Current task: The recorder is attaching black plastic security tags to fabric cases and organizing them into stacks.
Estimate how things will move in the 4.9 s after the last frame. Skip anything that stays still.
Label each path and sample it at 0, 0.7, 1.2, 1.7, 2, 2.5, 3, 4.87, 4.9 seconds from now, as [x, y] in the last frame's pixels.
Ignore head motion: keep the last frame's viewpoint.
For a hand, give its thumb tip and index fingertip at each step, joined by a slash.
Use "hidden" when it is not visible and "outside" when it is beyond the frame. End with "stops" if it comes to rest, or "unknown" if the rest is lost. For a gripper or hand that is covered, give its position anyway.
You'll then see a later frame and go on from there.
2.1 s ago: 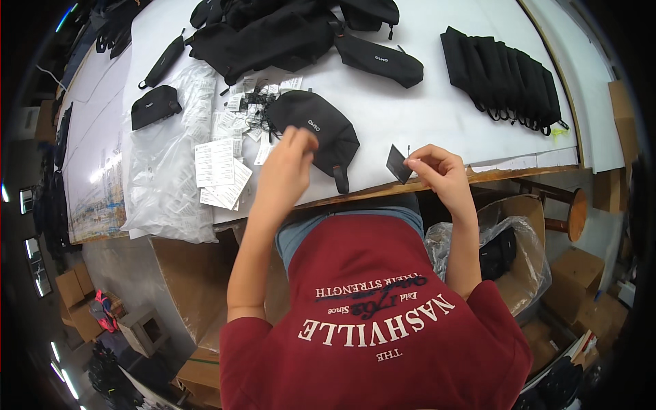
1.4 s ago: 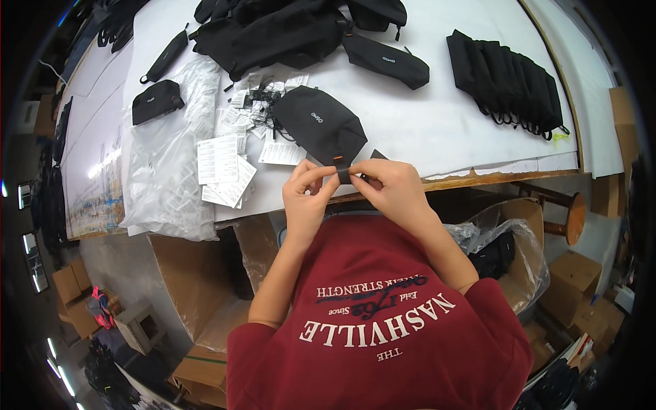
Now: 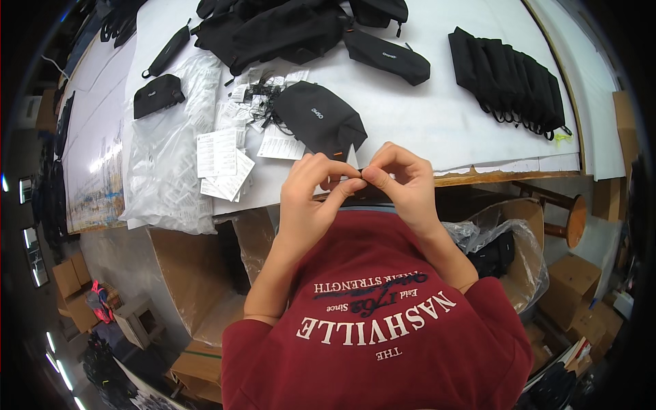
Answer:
black zippered fabric case: [321, 120] [322, 112] [346, 149] [347, 143] [351, 131] [352, 133] [358, 147] [356, 156] [355, 156]
black folded hang tag: [367, 191] [376, 198] [382, 192] [383, 190] [391, 180] [466, 150] [453, 105] hidden hidden
left hand: [358, 183]/[350, 176] [362, 201]/[357, 187] [340, 166]/[343, 152] [345, 158]/[347, 147] [346, 149]/[339, 141] [352, 154]/[349, 121] [366, 169]/[364, 156] [361, 132]/[358, 130] [362, 133]/[358, 130]
right hand: [363, 170]/[368, 173] [341, 141]/[343, 127] [367, 142]/[364, 136] [372, 140]/[370, 129] [385, 188]/[408, 155] [460, 157]/[460, 144] [457, 103]/[440, 111] [371, 151]/[371, 145] [371, 150]/[372, 144]

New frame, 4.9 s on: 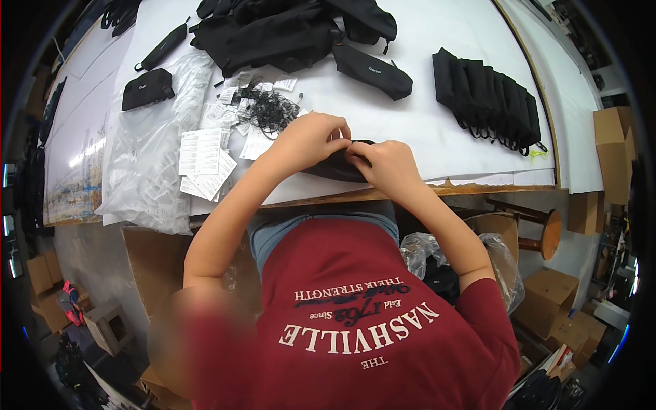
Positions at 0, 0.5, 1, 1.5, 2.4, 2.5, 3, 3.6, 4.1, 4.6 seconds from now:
black zippered fabric case: [336, 164] [332, 161] [342, 156] [329, 156] [297, 144] [285, 145] [297, 145] [328, 166] [290, 142] [283, 147]
left hand: [344, 142]/[341, 139] [342, 130]/[336, 130] [333, 151]/[330, 142] [290, 85]/[274, 75] [316, 172]/[307, 144] [308, 163]/[298, 143] [305, 160]/[304, 142] [330, 170]/[334, 159] [284, 135]/[298, 133] [276, 141]/[292, 138]
right hand: [352, 158]/[353, 153] [351, 161]/[353, 159] [352, 154]/[356, 151] [352, 173]/[351, 162] [329, 170]/[335, 161] [340, 148]/[347, 152] [361, 145]/[353, 143] [363, 134]/[369, 126] [328, 206]/[331, 196] [321, 204]/[324, 199]

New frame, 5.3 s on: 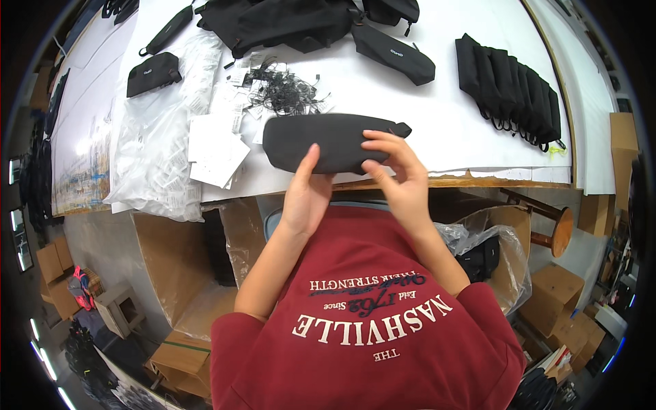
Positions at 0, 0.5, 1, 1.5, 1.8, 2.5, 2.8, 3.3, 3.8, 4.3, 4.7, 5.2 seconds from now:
black zippered fabric case: [330, 143] [354, 143] [374, 131] [581, 116] [561, 122] [551, 110] [537, 86] [543, 90] [539, 84] [545, 86] stops
stack of black fabric cases: [509, 88] [509, 88] [509, 88] [509, 88] [509, 88] [504, 89] [482, 69] [485, 73] [486, 68] stops
black string tag fastener: hidden hidden hidden hidden hidden hidden hidden hidden hidden [289, 115] [282, 135] [310, 55]
left hand: [308, 146]/[325, 131] [318, 138]/[312, 135] [311, 123]/[312, 121] [274, 138]/[288, 140] [286, 143]/[298, 147] [276, 138]/[287, 143] [279, 142]/[291, 146] [241, 133]/[249, 132] [307, 133]/[304, 124] [287, 122]/[284, 123] [275, 132]/[272, 128] [217, 139]/[186, 132]
right hand: [365, 166]/[366, 144] [387, 142]/[389, 129] [402, 124]/[398, 115] [585, 141]/[583, 141] [564, 138]/[562, 141] [547, 117]/[547, 124] [530, 89]/[531, 95] [539, 98]/[546, 100] [534, 86]/[548, 85] [309, 139]/[303, 116] [291, 136]/[291, 131] [311, 55]/[315, 50]

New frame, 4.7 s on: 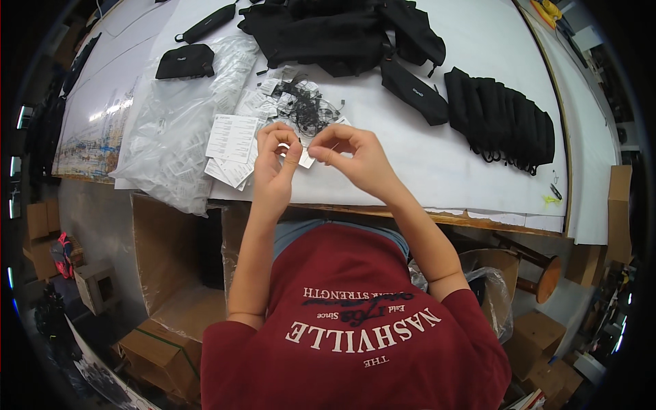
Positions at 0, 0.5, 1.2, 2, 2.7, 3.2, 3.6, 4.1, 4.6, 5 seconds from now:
black folded hang tag: [232, 137] [233, 136] [268, 136] [322, 150] [344, 172] [343, 168] [338, 179] [342, 172] [341, 207] [387, 175]
black string tag fastener: [305, 150] [348, 82] [371, 152] [365, 162] [363, 154] [362, 150] [357, 161] [351, 164] [348, 181] [388, 154]
left hand: [299, 146]/[297, 142] [237, 141]/[208, 126] [268, 131]/[258, 111] [309, 158]/[301, 138] [332, 164]/[332, 150] [336, 170]/[338, 157] [337, 174]/[345, 160] [331, 174]/[337, 162] [343, 180]/[342, 181] [378, 64]/[385, 57]
right hand: [313, 153]/[314, 148] [350, 82]/[353, 79] [359, 127]/[358, 131] [364, 153]/[369, 157] [367, 160]/[373, 162] [364, 157]/[369, 156] [360, 164]/[363, 156] [354, 168]/[358, 153] [354, 183]/[355, 180] [393, 169]/[389, 170]

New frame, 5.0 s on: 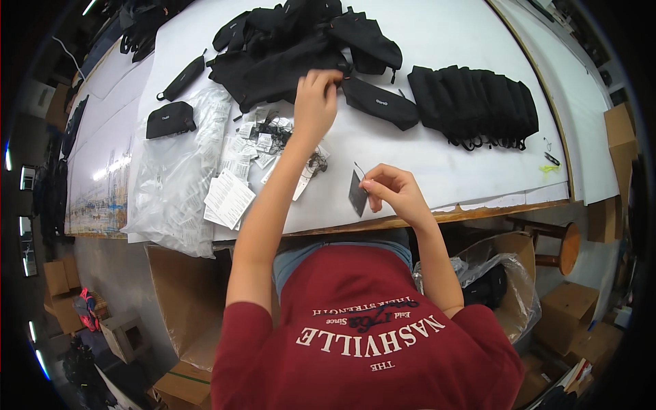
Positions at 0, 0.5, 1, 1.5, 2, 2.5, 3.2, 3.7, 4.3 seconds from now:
black zippered fabric case: [380, 104] [396, 145] [368, 140] [365, 146] [361, 148] [359, 152] [354, 154] stops
black folded hang tag: [358, 193] [382, 215] [389, 197] [382, 203] [373, 211] [364, 220] [369, 223] [374, 222] [363, 233]
black string tag fastener: [359, 172] [385, 189] [389, 176] [369, 197] [370, 194] [367, 198] [370, 203] stops
left hand: [336, 88]/[340, 79] [359, 177]/[349, 165] [362, 180]/[368, 177] [357, 192]/[358, 190] [354, 197]/[352, 191] [347, 197]/[344, 192] [365, 207]/[359, 210] [371, 208]/[360, 203] [366, 216]/[359, 212]
right hand: [366, 185]/[364, 187] [391, 198]/[390, 200] [395, 182]/[395, 183] [369, 200]/[370, 193] [392, 198]/[396, 191] [386, 192]/[387, 187] [375, 198]/[371, 186] [373, 201]/[379, 182] [379, 188]/[375, 185]

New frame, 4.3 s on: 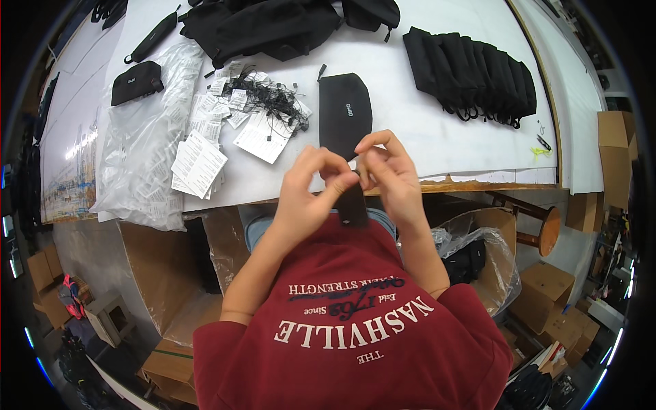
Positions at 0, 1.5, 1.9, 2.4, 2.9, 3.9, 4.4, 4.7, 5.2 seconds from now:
black zippered fabric case: [345, 113] [342, 148] [334, 134] [333, 147] [340, 148] [320, 150] [320, 147] [324, 150] [312, 135]
black folded hang tag: [352, 203] [386, 205] [390, 179] [467, 150] [422, 105] hidden hidden hidden hidden
black string tag fastener: [356, 170] [383, 178] [386, 153] [419, 145] hidden hidden hidden hidden hidden
left hand: [355, 183]/[346, 178] [329, 168]/[328, 160] [334, 152]/[325, 142] [331, 154]/[327, 145] [332, 159]/[327, 149] [324, 166]/[322, 157] [217, 118]/[209, 110] [278, 103]/[271, 99] [301, 154]/[263, 125]
right hand: [372, 152]/[367, 149] [373, 165]/[378, 136] [370, 173]/[385, 156] [465, 156]/[467, 150] [439, 97]/[419, 107] [341, 164]/[348, 149] [349, 159]/[361, 148] [358, 162]/[364, 150] [350, 156]/[355, 146]

